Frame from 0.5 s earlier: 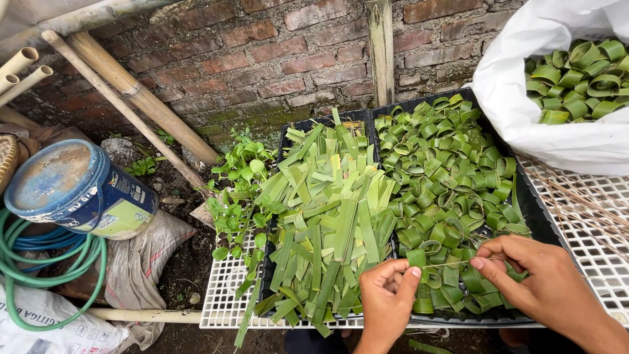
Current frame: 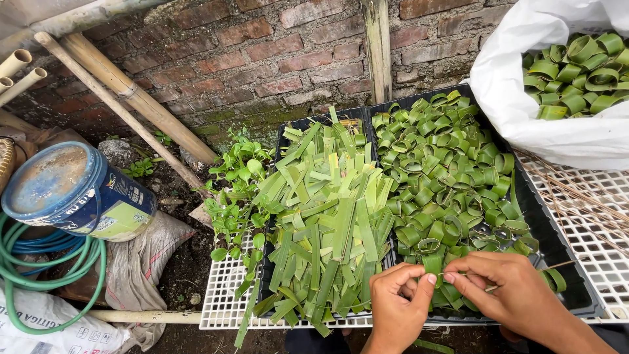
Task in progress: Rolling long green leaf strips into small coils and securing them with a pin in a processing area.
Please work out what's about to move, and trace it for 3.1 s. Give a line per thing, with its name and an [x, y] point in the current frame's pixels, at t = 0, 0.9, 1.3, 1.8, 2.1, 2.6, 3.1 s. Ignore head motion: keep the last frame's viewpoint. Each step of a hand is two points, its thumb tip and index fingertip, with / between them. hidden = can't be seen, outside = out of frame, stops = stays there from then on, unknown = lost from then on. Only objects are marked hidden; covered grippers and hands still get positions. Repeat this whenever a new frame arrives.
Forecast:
thin brown pin stick: [486, 270] [518, 291] [458, 267] [450, 254] [436, 251] [491, 245] [422, 270]
left hand: [433, 274]/[432, 279] [402, 252]/[401, 248] [445, 266]/[445, 252] [390, 252]/[397, 249] [397, 255]/[404, 252] [343, 239]/[344, 231] [397, 253]/[400, 250]
right hand: [448, 282]/[444, 276] [480, 269]/[480, 244] [480, 285]/[464, 261] [475, 260]/[464, 248] [442, 270]/[431, 263] [482, 237]/[465, 234] [439, 283]/[427, 288]

